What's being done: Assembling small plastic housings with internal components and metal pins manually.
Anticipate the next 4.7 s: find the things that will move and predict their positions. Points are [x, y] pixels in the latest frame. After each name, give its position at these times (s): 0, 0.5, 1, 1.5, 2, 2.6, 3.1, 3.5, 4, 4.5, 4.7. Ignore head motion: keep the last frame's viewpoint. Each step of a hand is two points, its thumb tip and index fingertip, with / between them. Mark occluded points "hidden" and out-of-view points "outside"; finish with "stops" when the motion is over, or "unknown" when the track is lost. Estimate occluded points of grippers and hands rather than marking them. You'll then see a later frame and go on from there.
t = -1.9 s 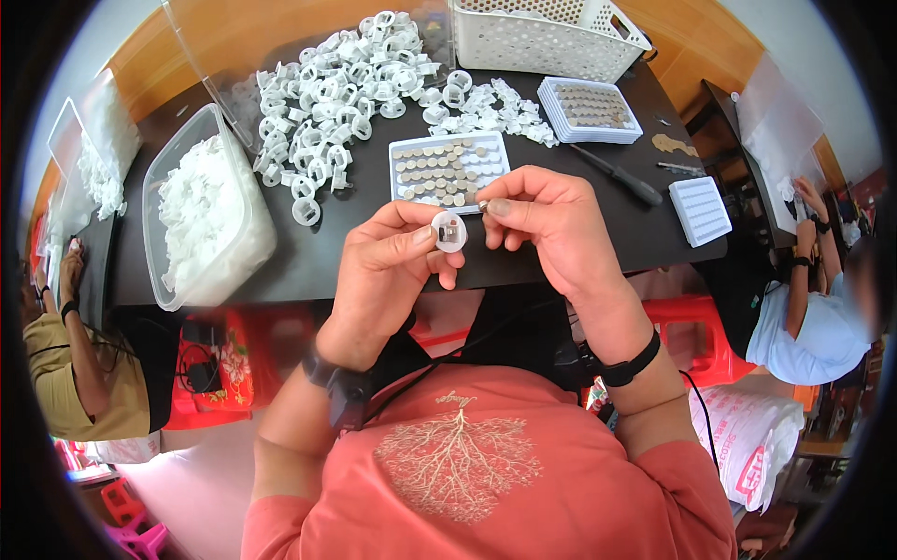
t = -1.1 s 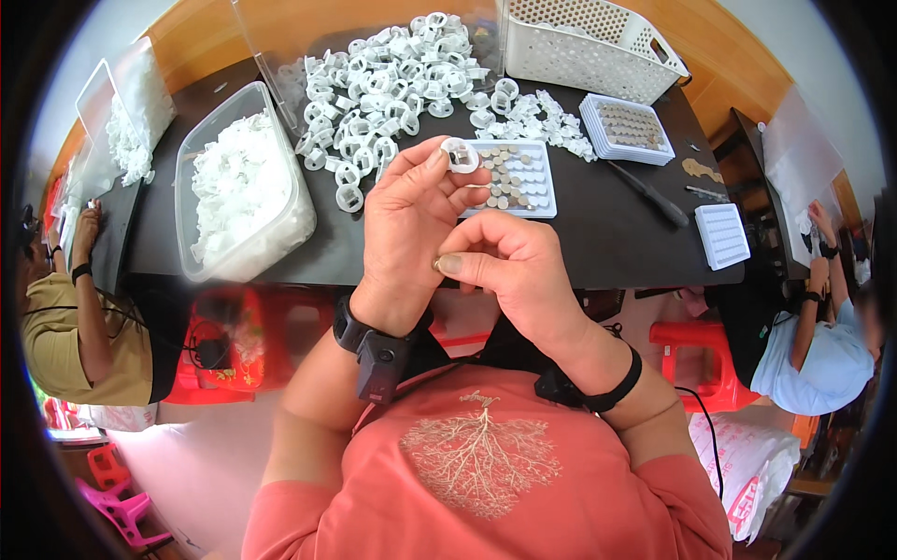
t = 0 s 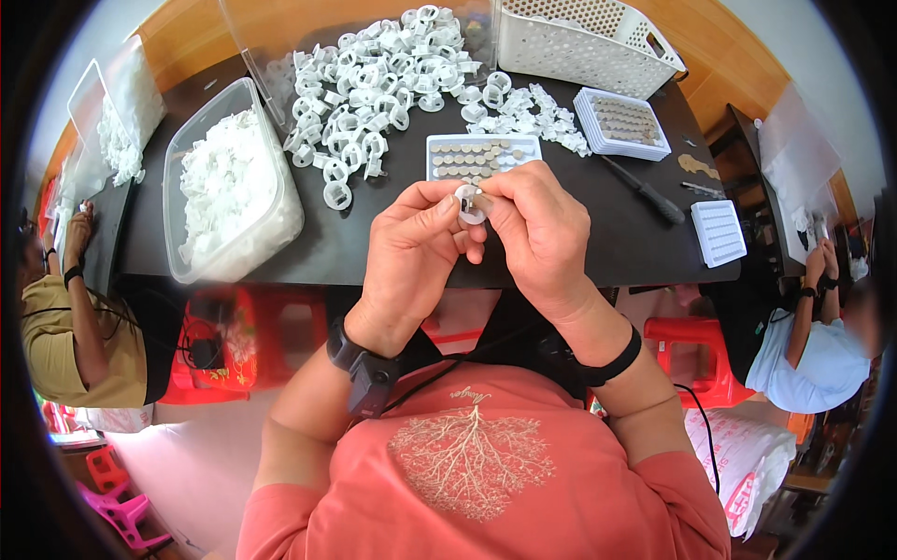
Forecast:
white plastic ring housing: [469, 204] [469, 206] [468, 206] [468, 204] [474, 207] [474, 205] [474, 216] [479, 218] [485, 223] stops
left hand: [446, 195]/[462, 189] [447, 196]/[464, 190] [445, 196]/[464, 189] [444, 195]/[464, 191] [456, 200]/[468, 195] [449, 201]/[468, 191] [468, 227]/[478, 196] [488, 237]/[486, 199] [495, 239]/[491, 204] stops
right hand: [491, 194]/[496, 192] [489, 208]/[489, 203] [483, 210]/[488, 206] [481, 212]/[485, 204] [488, 200]/[492, 205] [487, 206]/[483, 200] [502, 212]/[493, 201] [502, 224]/[502, 214] [497, 233]/[504, 220] stops

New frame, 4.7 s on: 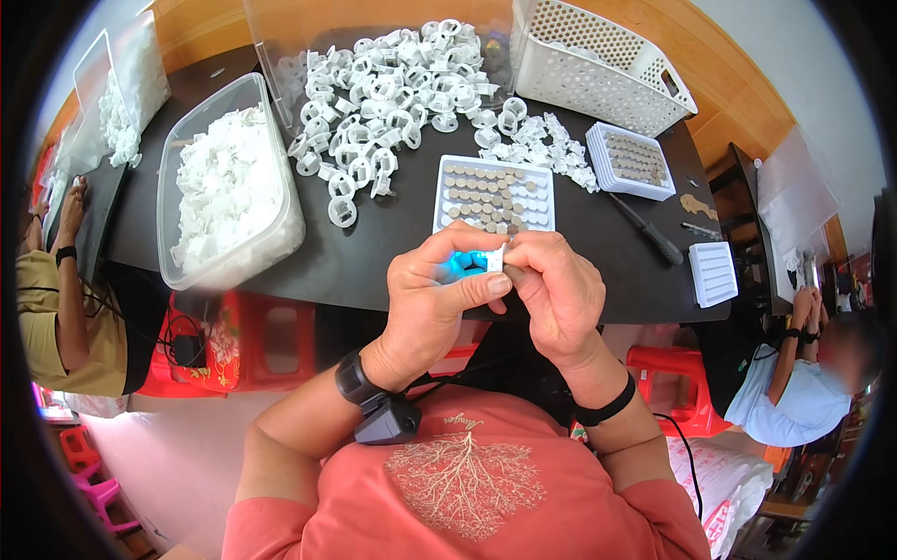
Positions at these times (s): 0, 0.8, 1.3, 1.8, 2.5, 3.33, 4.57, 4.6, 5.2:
white plastic ring housing: [492, 260] [494, 253] [484, 242] [469, 246] [477, 250] [495, 273] [494, 271] [495, 272] [483, 255]
pale blue tray of button cells: [495, 197] [499, 201] [464, 189] [459, 188] [449, 199] stops
left hand: [506, 279]/[506, 244] [485, 260]/[495, 234] [475, 247]/[485, 224] [461, 257]/[470, 230] [463, 255]/[476, 229] [487, 281]/[496, 255] [483, 276]/[494, 255] [483, 276]/[494, 256] [461, 255]/[483, 234]
right hand: [505, 263]/[516, 256] [547, 228]/[555, 204] [555, 156]/[554, 136] [523, 223]/[513, 199] [546, 166]/[546, 140] [529, 200]/[532, 165] [510, 204]/[510, 187] [510, 204]/[511, 187] [522, 218]/[540, 208]

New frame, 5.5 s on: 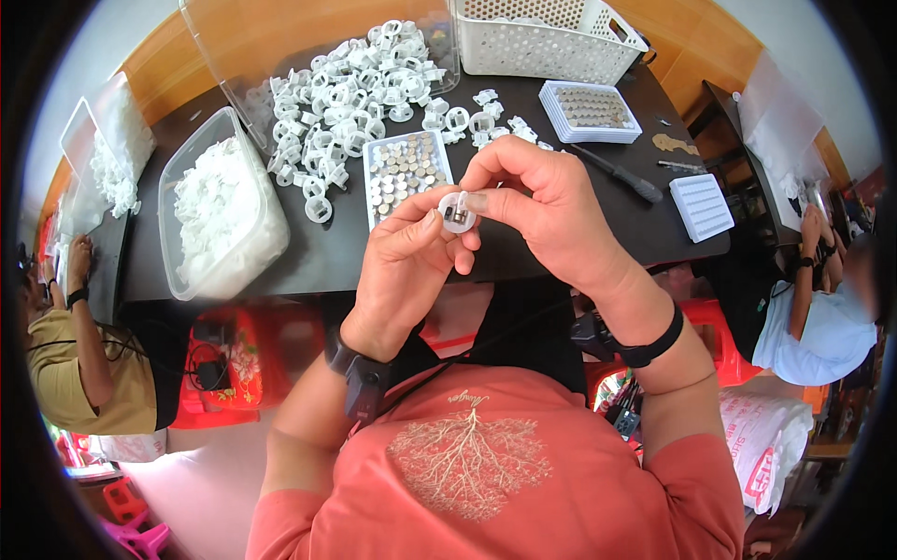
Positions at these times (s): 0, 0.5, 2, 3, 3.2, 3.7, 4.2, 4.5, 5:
white plastic ring housing: [457, 211] [459, 214] [460, 223] [463, 221] [464, 224] [478, 221] [484, 224] [483, 232] [487, 226]
small white plastic cover: [462, 200] [463, 211] [463, 223] [467, 221] [467, 224] hidden hidden hidden hidden
left hand: [430, 210]/[458, 188] [436, 212]/[461, 191] [438, 219]/[461, 201] [443, 224]/[462, 203] [444, 227]/[463, 206] [464, 220]/[476, 198] [463, 221]/[475, 204] [464, 231]/[474, 221] [469, 225]/[477, 220]
right hand: [478, 197]/[483, 202] [475, 203]/[463, 201] [491, 223]/[475, 219] [474, 214]/[478, 212] [475, 220]/[478, 220] [489, 216]/[497, 215] [494, 224]/[494, 216] [490, 229]/[492, 224] [497, 223]/[494, 215]

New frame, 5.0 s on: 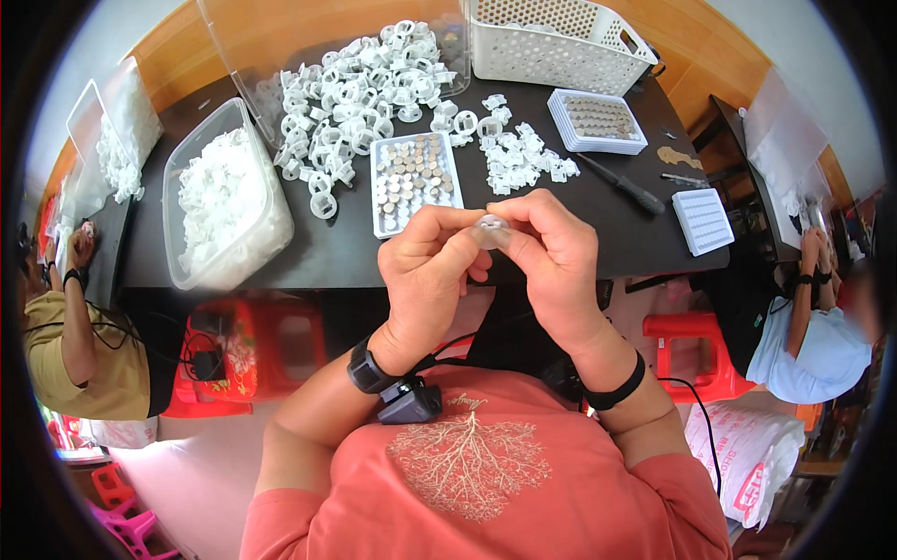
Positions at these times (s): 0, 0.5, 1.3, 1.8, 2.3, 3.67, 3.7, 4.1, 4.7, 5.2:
white plastic ring housing: [491, 230] [490, 237] [586, 29] hidden hidden hidden hidden hidden hidden hidden
white plastic ring housing: [465, 123] [465, 123] [465, 123] [465, 123] [465, 123] [465, 123] [464, 125] [459, 125] [429, 254] [404, 223]
left hand: [473, 229]/[481, 223] [471, 235]/[475, 231] [454, 239]/[469, 225] [453, 259]/[469, 243] [449, 261]/[466, 247] [453, 263]/[469, 248] [454, 263]/[471, 248] [441, 244]/[458, 226] [405, 254]/[426, 239] [377, 224]/[401, 206]
right hand: [501, 228]/[499, 220] [497, 235]/[498, 231] [590, 19]/[584, 16] [547, 99]/[544, 91] [463, 102]/[478, 99] [478, 108]/[491, 104] [475, 118]/[489, 113] [465, 121]/[475, 125] [435, 239]/[445, 254] [448, 195]/[457, 191]

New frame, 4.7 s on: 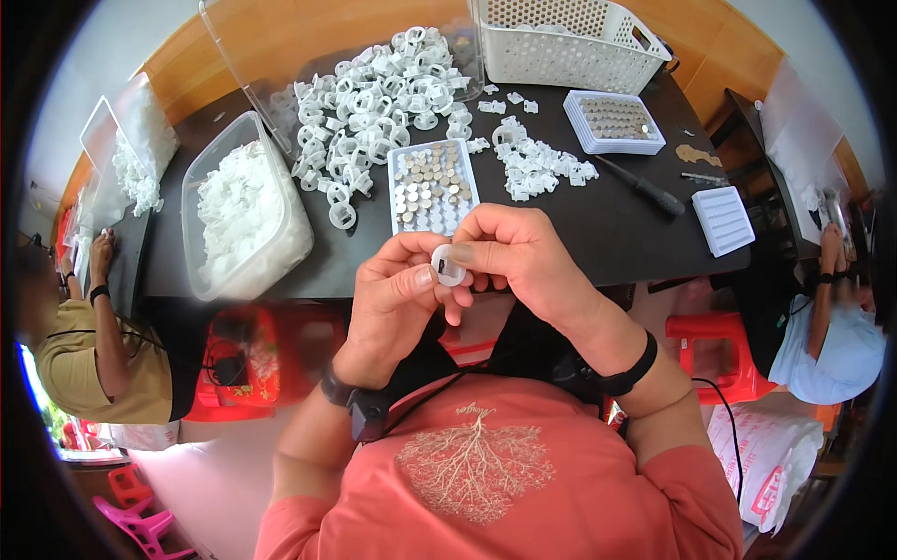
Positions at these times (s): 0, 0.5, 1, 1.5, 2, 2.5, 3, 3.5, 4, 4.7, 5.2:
white plastic ring housing: [448, 265] [422, 234] [406, 214] [425, 186] [451, 208] [453, 215] [468, 217] [476, 220] [472, 226] [471, 234] [389, 225]
small silver button cell: hidden [462, 197] [438, 248] [408, 288] [466, 210] [456, 218] [468, 223] [475, 226] [472, 228] hidden hidden
left hand: [425, 265]/[445, 249] [396, 235]/[419, 216] [382, 220]/[399, 194] [397, 192]/[420, 167] [429, 215]/[443, 188] [437, 220]/[451, 194] [453, 226]/[464, 199] [459, 227]/[471, 206] [453, 222]/[473, 208] [450, 230]/[470, 217] [364, 225]/[386, 204]
right hand: [454, 249]/[464, 264] [466, 203]/[475, 198] [451, 250]/[454, 245] [422, 289]/[423, 280] [475, 216]/[480, 208] [479, 217]/[478, 211] [488, 226]/[487, 221] [492, 238]/[495, 221] [485, 244]/[493, 223] [487, 226]/[488, 223] [492, 183]/[494, 179]

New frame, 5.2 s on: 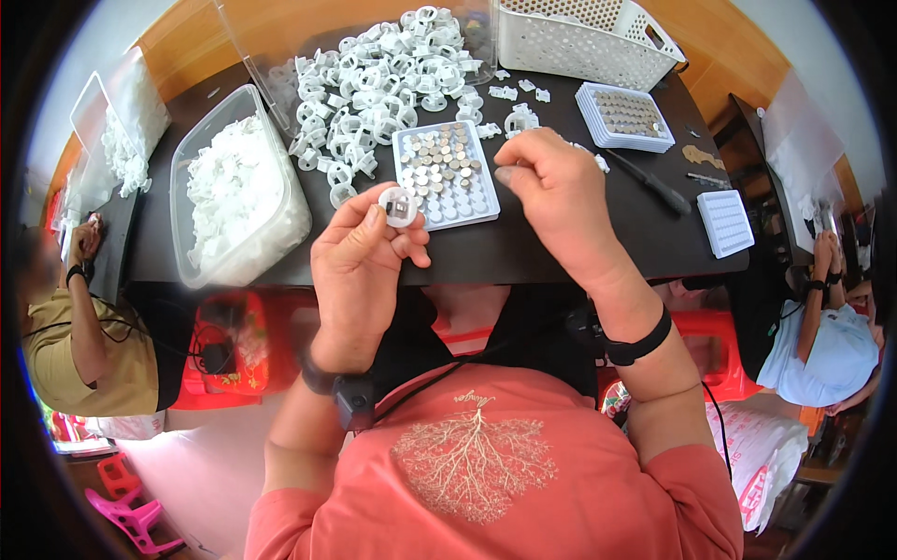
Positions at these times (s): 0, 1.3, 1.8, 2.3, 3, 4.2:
white plastic ring housing: [398, 207] [424, 215] [419, 212] [416, 210] [415, 211] [462, 190]
left hand: [371, 207]/[394, 185] [399, 212]/[421, 195] [395, 212]/[417, 193] [391, 209]/[413, 190] [390, 211]/[410, 191] [438, 195]/[452, 168]
right hand: [507, 169]/[510, 165] [475, 185]/[479, 183] [478, 181]/[477, 177] [463, 205]/[466, 202] [452, 203]/[458, 198] [488, 182]/[492, 179]

